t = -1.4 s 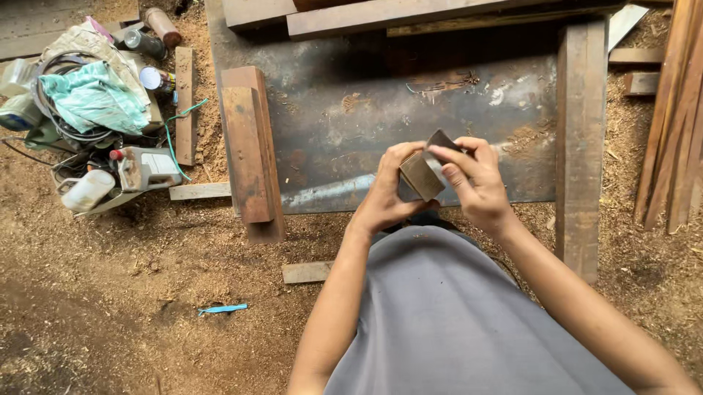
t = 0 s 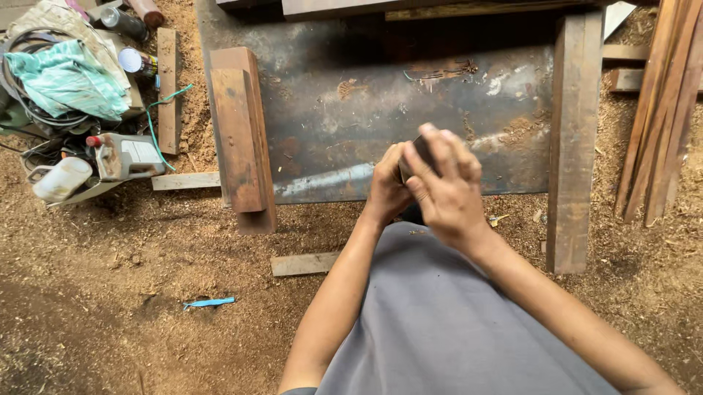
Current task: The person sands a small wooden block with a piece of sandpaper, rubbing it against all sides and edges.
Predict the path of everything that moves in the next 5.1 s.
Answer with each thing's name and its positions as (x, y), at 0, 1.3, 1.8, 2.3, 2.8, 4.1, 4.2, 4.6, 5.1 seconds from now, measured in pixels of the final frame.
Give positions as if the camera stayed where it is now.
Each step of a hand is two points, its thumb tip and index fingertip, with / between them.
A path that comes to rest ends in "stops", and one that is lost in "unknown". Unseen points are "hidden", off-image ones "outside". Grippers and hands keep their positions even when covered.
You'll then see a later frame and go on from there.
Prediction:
small wooden block: (409, 181) (394, 168) (391, 168) (388, 165) (387, 167) (389, 167) (388, 171) stops
folded piece of sandpaper: (421, 157) (378, 188) (379, 178) (380, 168) (380, 159) hidden hidden hidden (391, 143)
left hand: (428, 170)/(423, 146) (383, 201)/(364, 179) (380, 206)/(365, 185) (382, 203)/(364, 183) (387, 202)/(369, 183) (387, 205)/(367, 188) (391, 205)/(370, 187) (392, 207)/(370, 189) (390, 208)/(365, 193)
right hand: (412, 180)/(408, 148) (390, 200)/(367, 181) (388, 186)/(368, 172) (387, 191)/(366, 179) (390, 160)/(372, 151) (385, 186)/(364, 181) (386, 156)/(370, 151) (395, 153)/(379, 147) (398, 144)/(385, 137)

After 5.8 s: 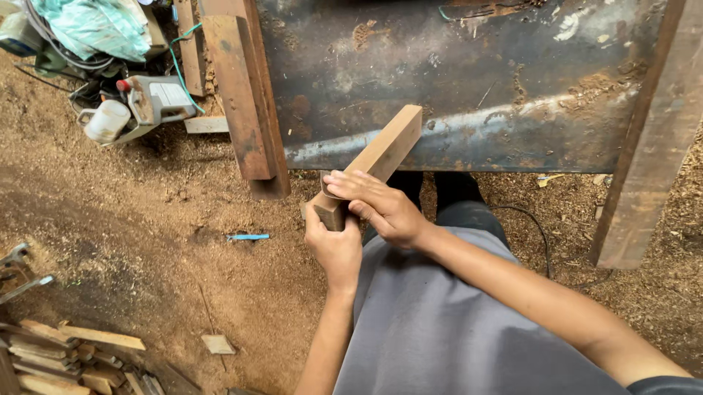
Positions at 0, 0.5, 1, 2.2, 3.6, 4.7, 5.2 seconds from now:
small wooden block: (373, 162) (368, 166) (366, 166) (377, 180) (392, 169) (388, 173) (388, 177)
folded piece of sandpaper: (332, 188) hidden hidden hidden hidden hidden (405, 128)
left hand: (356, 198)/(333, 190) (356, 206)/(334, 201) (358, 204)/(333, 197) (375, 210)/(348, 200) (385, 204)/(357, 198) (379, 209)/(351, 204) (389, 212)/(362, 196)
right hand: (355, 207)/(338, 187) (364, 161)/(347, 147) (361, 177)/(344, 163) (410, 127)/(397, 114) (382, 181)/(364, 170) (385, 175)/(368, 164) (411, 136)/(404, 123)

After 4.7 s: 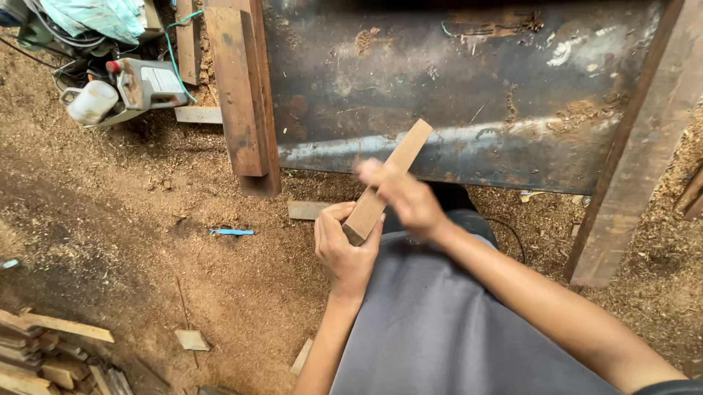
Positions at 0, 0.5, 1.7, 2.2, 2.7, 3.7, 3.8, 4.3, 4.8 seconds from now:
small wooden block: (389, 179) (388, 183) (385, 182) (380, 191) (370, 193) (369, 178) (378, 171) (409, 170) (405, 174)
folded piece of sandpaper: hidden (405, 134) hidden (415, 123) (370, 186) (440, 144) (454, 146) (430, 192) (381, 183)
left hand: (377, 214)/(350, 208) (387, 218)/(362, 201) (383, 213)/(356, 193) (384, 219)/(357, 201) (357, 234)/(334, 217) (332, 216)/(316, 191) (331, 206)/(319, 182) (402, 170)/(394, 142) (421, 168)/(412, 148)
right hand: (385, 181)/(368, 168) (412, 143)/(405, 129) (415, 124)/(407, 112) (417, 132)/(407, 119) (376, 211)/(353, 172) (424, 157)/(425, 131) (443, 163)/(450, 136) (432, 194)/(427, 177) (371, 203)/(356, 157)

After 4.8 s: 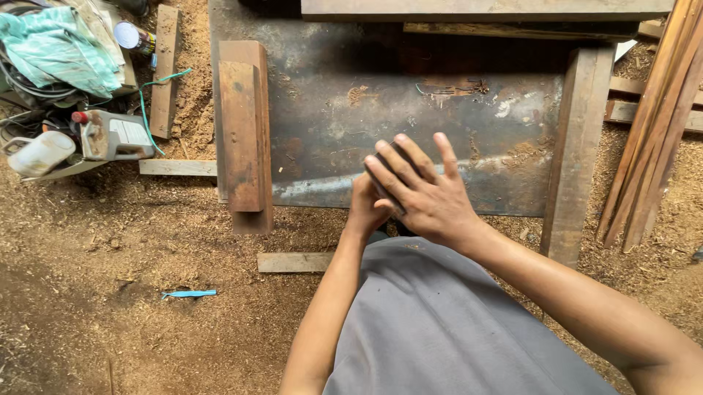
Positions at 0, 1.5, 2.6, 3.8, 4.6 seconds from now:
small wooden block: (393, 189) (416, 194) (406, 194) (408, 178) (422, 184)
folded piece of sandpaper: (391, 178) hidden hidden (423, 150) hidden
left hand: (407, 182)/(398, 167) (424, 217)/(422, 179) (419, 216)/(420, 180) (432, 196)/(402, 143) (437, 196)/(421, 159)
right hand: (381, 199)/(372, 157) (439, 208)/(422, 180) (427, 220)/(410, 188) (427, 161)/(418, 128) (433, 186)/(440, 144)

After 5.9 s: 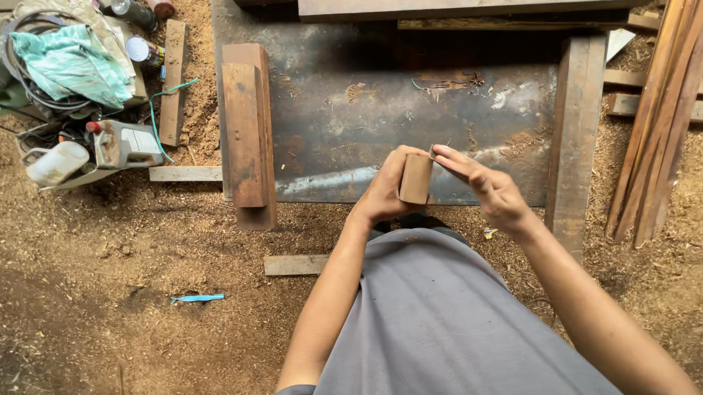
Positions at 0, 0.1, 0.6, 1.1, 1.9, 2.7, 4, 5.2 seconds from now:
small wooden block: (415, 179) (415, 168) (407, 166) (433, 174) (404, 186) (409, 171) (403, 167) (401, 172)
folded piece of sandpaper: (435, 157) (432, 158) (442, 181) (455, 153) (430, 170) (388, 199) hidden hidden
left hand: (431, 198)/(424, 152) (438, 194)/(418, 142) (434, 192)/(401, 135) (444, 189)/(445, 148) (414, 195)/(413, 159) (391, 208)/(376, 193) (396, 202)/(380, 185) (392, 207)/(374, 195)
right hand: (471, 174)/(440, 159) (449, 184)/(429, 155) (427, 200)/(435, 151) (467, 167)/(458, 134) (418, 190)/(422, 146) (387, 222)/(372, 173) (395, 167)/(380, 157) (394, 186)/(376, 179)

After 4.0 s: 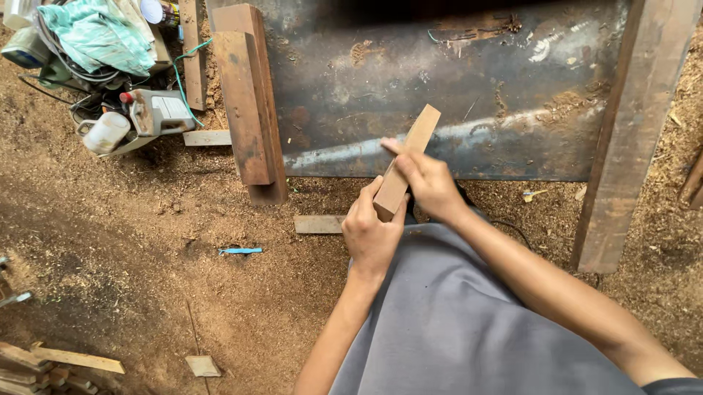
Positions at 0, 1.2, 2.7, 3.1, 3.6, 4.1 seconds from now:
small wooden block: (408, 160) (408, 163) (402, 151) (411, 144) (399, 159) (383, 176)
folded piece of sandpaper: hidden hidden (391, 114) (407, 108) (413, 115) (410, 69)
left hand: (398, 199)/(380, 181) (396, 202)/(376, 190) (405, 177)/(381, 156) (415, 158)/(397, 139) (399, 186)/(377, 167) (367, 224)/(356, 200)
right hand: (398, 161)/(385, 146) (396, 183)/(379, 172) (410, 124)/(396, 112) (429, 116)/(419, 106) (429, 129)/(420, 118) (417, 88)/(412, 75)

